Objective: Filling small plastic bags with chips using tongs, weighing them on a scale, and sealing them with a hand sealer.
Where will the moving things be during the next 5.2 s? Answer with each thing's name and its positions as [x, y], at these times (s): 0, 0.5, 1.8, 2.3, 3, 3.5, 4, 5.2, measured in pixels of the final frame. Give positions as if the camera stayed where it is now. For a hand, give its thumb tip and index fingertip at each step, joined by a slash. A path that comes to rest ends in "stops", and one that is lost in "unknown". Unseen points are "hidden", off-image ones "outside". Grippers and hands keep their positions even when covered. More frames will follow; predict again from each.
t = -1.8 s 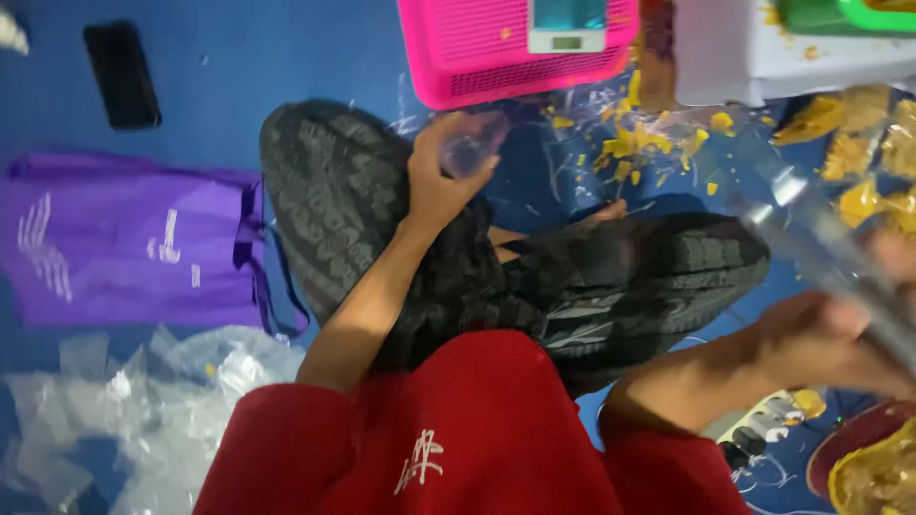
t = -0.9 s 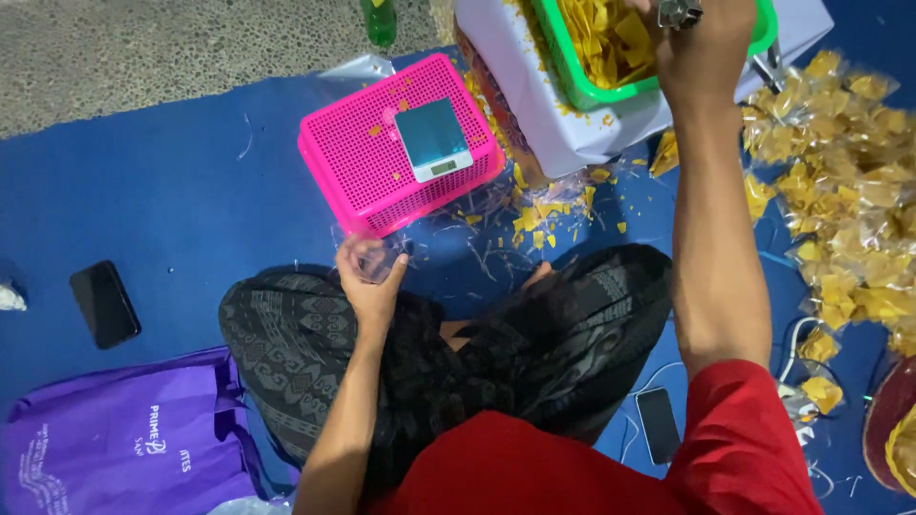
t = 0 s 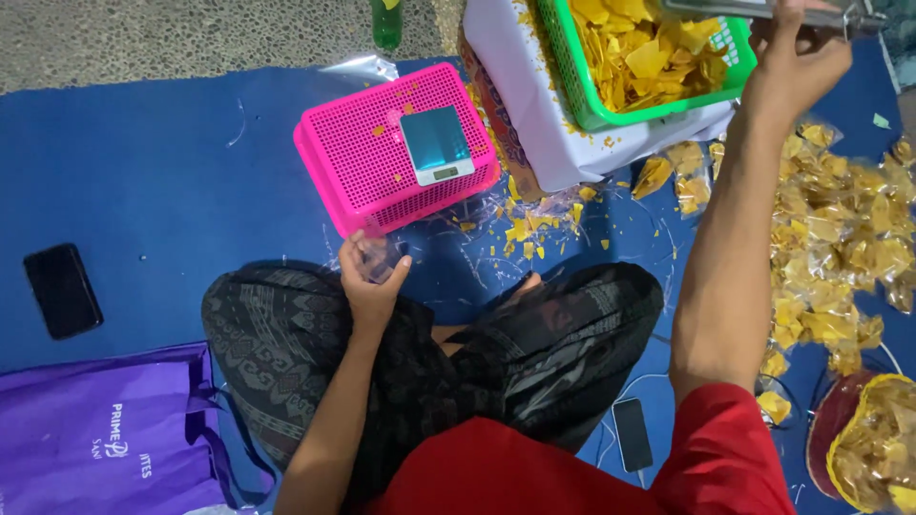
metal tongs: [773, 10] [719, 59] [703, 74] [664, 85] [659, 72] [710, 62] [638, 255] [517, 325]
small clear plastic bag: [375, 255] [377, 253] [380, 256] [380, 257] [379, 258] [380, 258] [422, 279] [445, 292]
round yellow chip: hidden hidden hidden hidden hidden hidden [486, 220] [428, 300]
left hand: [406, 264]/[362, 233] [407, 263]/[365, 233] [408, 266]/[367, 237] [408, 268]/[367, 237] [409, 269]/[368, 238] [411, 269]/[366, 238] [441, 315]/[429, 256] [450, 328]/[443, 269]
right hand: [794, 0]/[789, 9] [690, 77]/[740, 33] [681, 75]/[725, 57] [631, 92]/[679, 80] [628, 73]/[667, 66] [685, 53]/[718, 42] [689, 304]/[713, 281] [517, 340]/[512, 317]

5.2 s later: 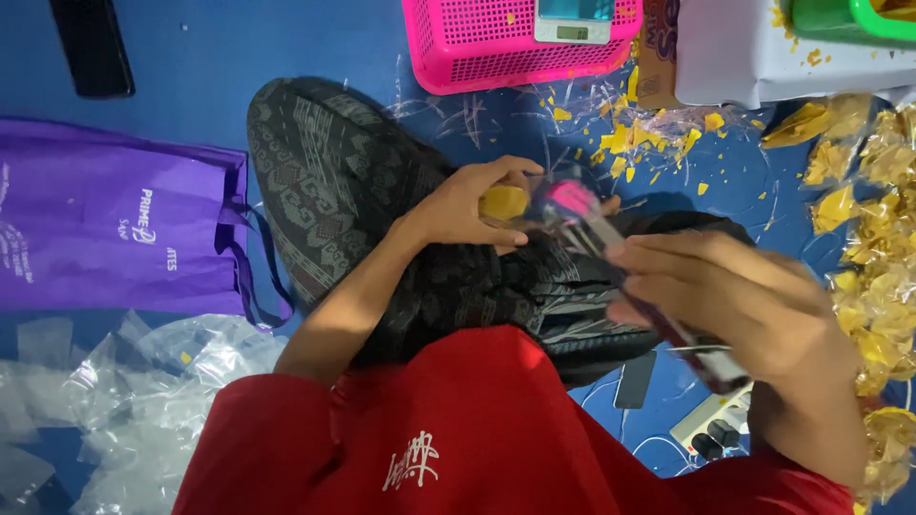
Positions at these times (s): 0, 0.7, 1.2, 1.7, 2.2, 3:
metal tongs: [637, 283] outside outside outside outside outside
small clear plastic bag: [527, 200] [458, 142] [444, 132] [475, 133] [484, 146] [493, 146]
round yellow chip: [504, 202] [453, 158] [451, 157] [476, 146] [485, 154] [491, 158]
left hand: [516, 241]/[536, 172] [486, 167]/[459, 110] [451, 145]/[469, 101] [474, 169]/[464, 99] [491, 180]/[487, 135] [487, 168]/[487, 118]
right hand: [625, 298]/[638, 272] outside outside outside outside outside

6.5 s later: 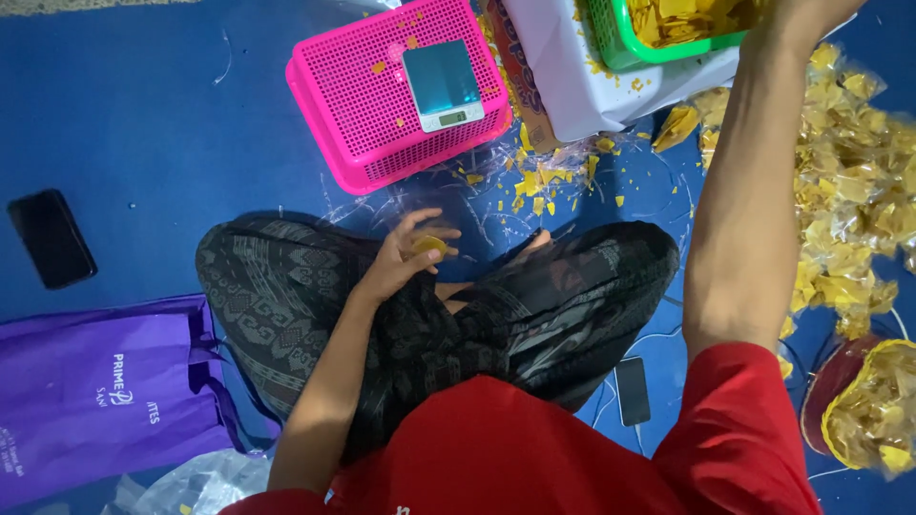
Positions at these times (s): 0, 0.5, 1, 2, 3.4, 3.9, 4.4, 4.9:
metal tongs: hidden hidden [676, 216] [554, 274] [509, 260] [504, 257] [484, 235] [488, 239]
small clear plastic bag: [428, 237] [429, 220] [441, 237] [458, 243] [457, 265] [453, 262] [445, 270] [446, 272]
pointed yellow chip: hidden hidden [488, 202] [434, 240] hidden [448, 264] hidden hidden
left hand: [438, 251]/[439, 209] [450, 253]/[443, 197] [453, 270]/[453, 210] [457, 269]/[461, 218] [434, 283]/[466, 234] [454, 288]/[467, 243] [462, 296]/[466, 269] [461, 303]/[464, 254]

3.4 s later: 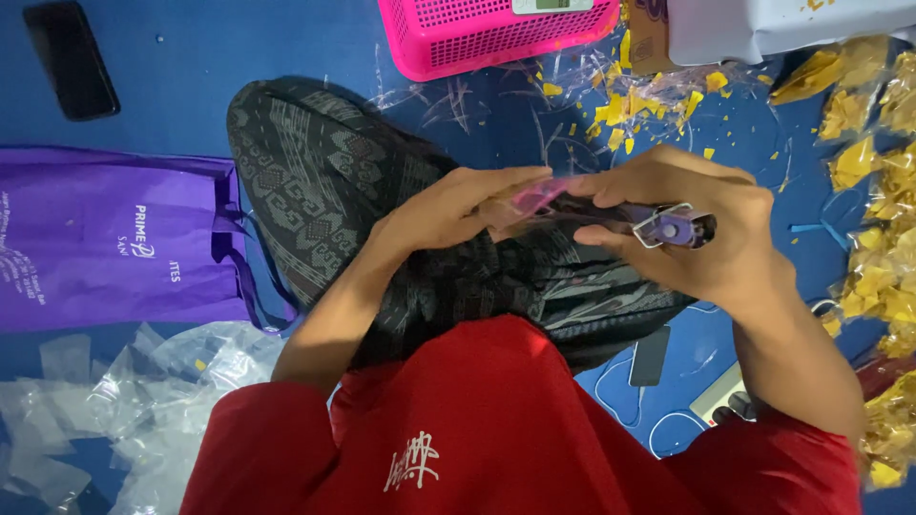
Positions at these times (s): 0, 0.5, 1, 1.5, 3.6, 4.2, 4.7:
metal tongs: [613, 217] [609, 213] [584, 180] [595, 187] hidden [871, 80] [833, 132]
small clear plastic bag: [522, 205] [517, 199] [501, 206] [498, 207] [483, 171] [550, 169] [556, 164]
bunch of flat yellow chips: hidden hidden hidden hidden hidden [601, 92] [573, 128]
left hand: [489, 218]/[545, 171] [510, 229]/[539, 181] [514, 239]/[524, 210] [506, 246]/[522, 192] [492, 204]/[511, 153] [552, 221]/[592, 146] [549, 225]/[587, 176]
right hand: [583, 236]/[599, 195] [578, 242]/[595, 189] [554, 207]/[573, 178] [561, 205]/[577, 175] unknown

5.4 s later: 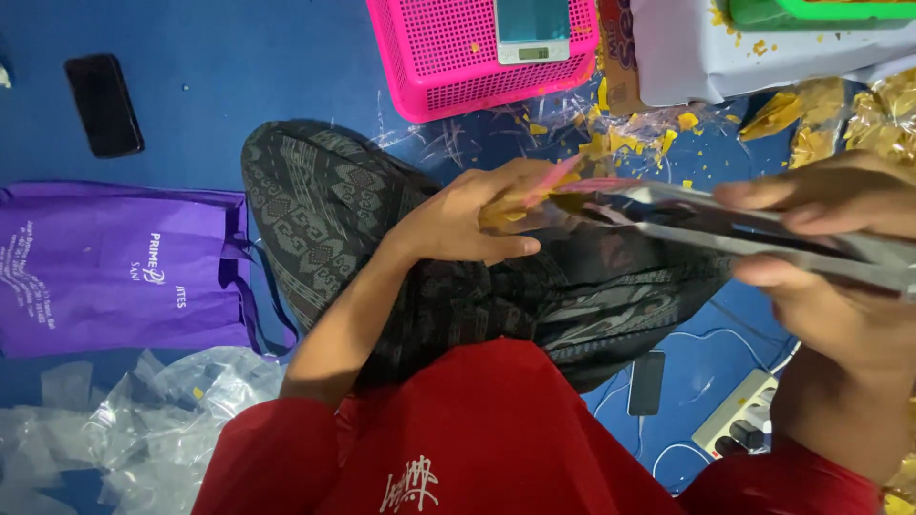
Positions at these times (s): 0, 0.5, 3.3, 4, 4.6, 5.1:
metal tongs: [744, 233] [671, 291] hidden hidden hidden hidden
small clear plastic bag: [541, 205] [533, 209] [451, 156] [460, 149] [461, 154] [465, 166]
bunch of flat yellow chips: [527, 199] [502, 209] hidden hidden hidden hidden
left hand: [527, 249]/[556, 178] [526, 252]/[561, 182] [452, 172]/[444, 144] [464, 182]/[458, 132] [468, 191]/[462, 141] [469, 201]/[468, 153]
right hand: [737, 261]/[808, 213] [626, 314]/[656, 285] unknown

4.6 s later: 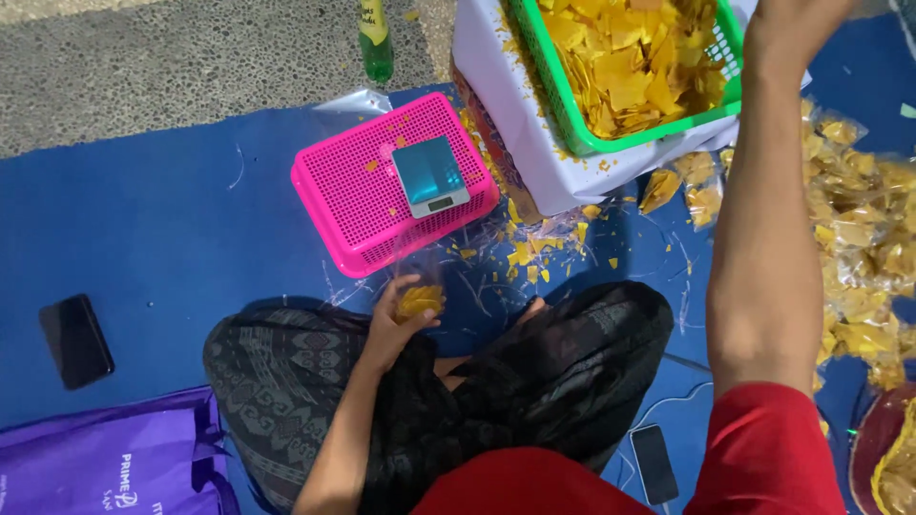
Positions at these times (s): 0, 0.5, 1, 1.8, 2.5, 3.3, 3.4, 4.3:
metal tongs: hidden hidden outside [683, 150] [613, 288] [535, 340] [528, 344] [509, 346]
small clear plastic bag: [419, 289] [424, 297] [422, 297] [437, 302] [455, 305] [465, 316] [465, 318] [460, 333]
small bunch of yellow chips: hidden hidden [711, 5] [534, 151] [476, 279] [423, 335] [421, 336] hidden
left hand: [433, 317]/[417, 278] [436, 324]/[424, 287] [435, 325]/[424, 287] [458, 336]/[438, 286] [459, 338]/[441, 287] [458, 350]/[451, 293] [457, 350]/[448, 288] [464, 353]/[457, 304]
right hand: outside outside outside [757, 186]/[758, 147] [618, 310]/[648, 276] [526, 360]/[536, 333] [523, 369]/[529, 340] [513, 367]/[500, 337]

